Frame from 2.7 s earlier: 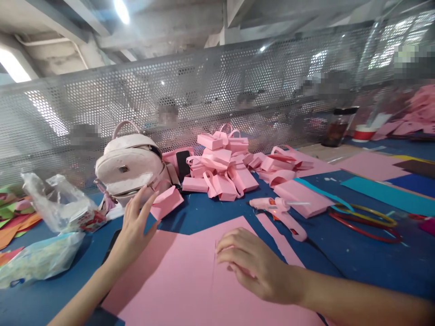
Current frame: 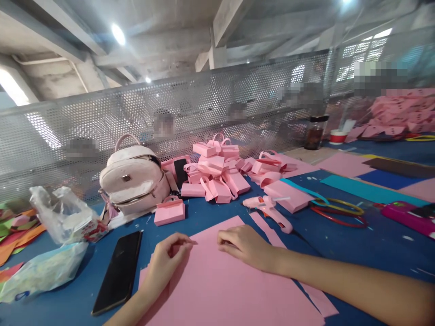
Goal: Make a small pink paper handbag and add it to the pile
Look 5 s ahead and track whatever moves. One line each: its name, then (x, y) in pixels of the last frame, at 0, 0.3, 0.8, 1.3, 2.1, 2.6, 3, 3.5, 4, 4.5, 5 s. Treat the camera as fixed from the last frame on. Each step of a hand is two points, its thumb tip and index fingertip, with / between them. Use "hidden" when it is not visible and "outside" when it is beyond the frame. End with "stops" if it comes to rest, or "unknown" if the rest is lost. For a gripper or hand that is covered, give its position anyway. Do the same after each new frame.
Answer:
pink paper sheet: (207, 285) (214, 299) (220, 299) (217, 302) (215, 279) (214, 272) (214, 274) (221, 294) (217, 292) (216, 277) (215, 274)
left hand: (189, 242)/(193, 245) (201, 264)/(203, 257) (202, 267)/(210, 259) (197, 278)/(213, 263) (208, 303)/(214, 274) unknown
right hand: (218, 245)/(222, 250) (217, 252)/(222, 257) (214, 258)/(222, 260) (226, 256)/(224, 263) (236, 300)/(216, 251) (240, 275)/(212, 258) (234, 287)/(212, 268) (240, 290)/(214, 257) (239, 294)/(216, 263) (237, 287)/(212, 262) (239, 286)/(215, 260)

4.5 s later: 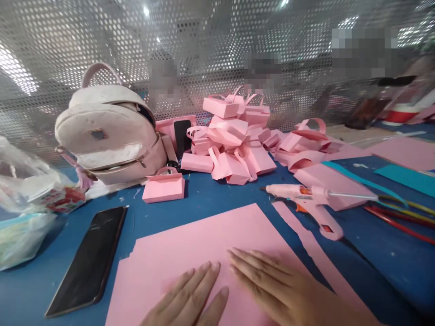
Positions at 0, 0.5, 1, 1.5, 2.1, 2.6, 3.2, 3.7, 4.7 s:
pink paper sheet: (230, 302) (229, 297) (217, 315) outside outside outside (171, 305) (170, 296) (171, 275)
right hand: (261, 320)/(225, 277) (259, 308)/(229, 274) outside/(227, 281) (258, 281)/(245, 281) outside unknown

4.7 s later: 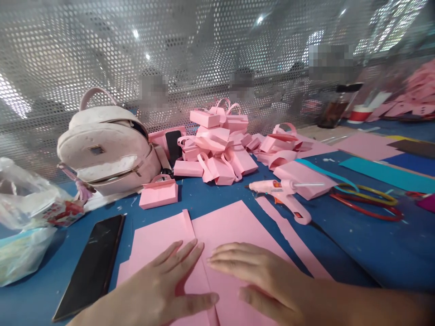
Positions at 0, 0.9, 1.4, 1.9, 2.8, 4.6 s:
pink paper sheet: (167, 264) (165, 273) (163, 277) (164, 281) outside (260, 320)
right hand: (236, 296)/(206, 267) outside/(204, 292) (206, 279)/(183, 249) (184, 239)/(173, 216) (225, 240)/(208, 210) (200, 266)/(208, 251)

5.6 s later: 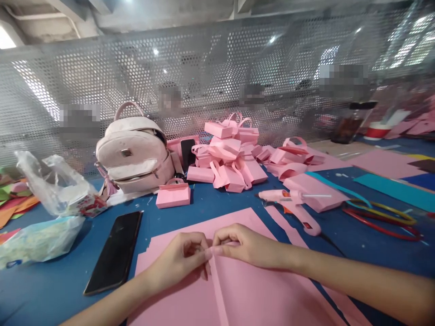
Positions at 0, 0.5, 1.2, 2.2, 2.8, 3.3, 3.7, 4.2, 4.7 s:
pink paper sheet: (255, 290) (256, 299) (255, 294) (249, 289) (235, 280) stops
narrow pink paper strip: (218, 290) (217, 296) (214, 295) (209, 290) (188, 273) stops
left hand: (220, 253)/(206, 262) (221, 253)/(209, 259) (222, 262)/(202, 259) (219, 271)/(202, 266) (203, 243)/(191, 244) (205, 259)/(189, 255) (203, 261)/(191, 255) (199, 263)/(191, 261) (198, 265)/(192, 263)
right hand: (213, 251)/(218, 259) (208, 255)/(219, 262) (214, 251)/(226, 254) (214, 243)/(226, 243) (223, 247)/(224, 240) (222, 248)/(222, 246) (224, 249)/(217, 242) (224, 249)/(214, 241) (231, 260)/(220, 246)

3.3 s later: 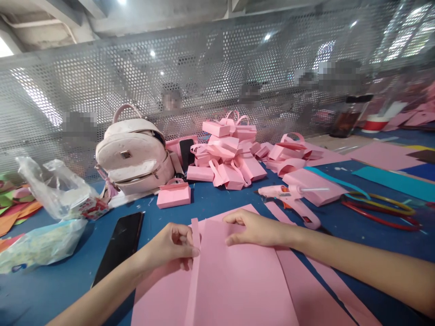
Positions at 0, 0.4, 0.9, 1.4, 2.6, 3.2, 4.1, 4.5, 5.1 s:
pink paper sheet: (239, 276) (239, 275) (240, 276) (238, 275) (238, 275) (237, 275) (205, 255) (196, 236) (185, 243)
narrow pink paper strip: (194, 273) (194, 272) (193, 273) (191, 273) (191, 272) (191, 270) (170, 219) (162, 217) (152, 191)
left hand: (206, 255)/(190, 253) (204, 258)/(193, 253) (201, 260)/(193, 259) (200, 262)/(193, 260) (197, 276)/(188, 270) (194, 277)/(190, 273) (178, 222)/(169, 225) (178, 209)/(170, 213) (168, 196)/(169, 204)
right hand: (223, 245)/(223, 242) (225, 245)/(218, 239) (225, 245)/(215, 238) (232, 256)/(221, 243) (232, 250)/(217, 236) (231, 250)/(222, 237) (226, 218)/(225, 211) (238, 217)/(220, 217) (236, 234)/(216, 220)

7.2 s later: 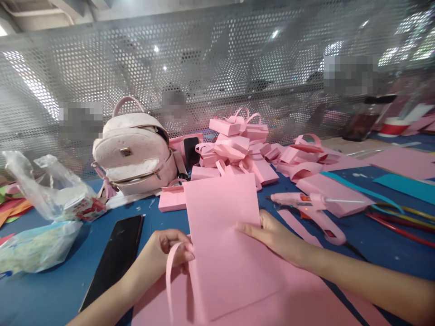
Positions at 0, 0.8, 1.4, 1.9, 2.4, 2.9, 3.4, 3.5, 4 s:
pink paper sheet: (228, 244) (230, 240) (229, 240) (229, 237) (229, 242) (233, 228) (230, 224) (230, 224) (231, 217)
narrow pink paper strip: (173, 252) (185, 271) (189, 271) (183, 272) (190, 247) (176, 268) (177, 274) stops
left hand: (200, 253)/(190, 253) (201, 259)/(186, 263) (199, 266)/(183, 268) (199, 258)/(182, 267) (200, 263)/(191, 264) (195, 251)/(182, 259) (198, 258)/(184, 261) (199, 262)/(188, 262) (199, 259)/(185, 264)
right hand: (235, 225)/(233, 216) (235, 220)/(235, 218) (235, 219)/(233, 216) (236, 217)/(235, 216) (236, 244)/(225, 219) (237, 226)/(230, 209) (236, 221)/(230, 210) stops

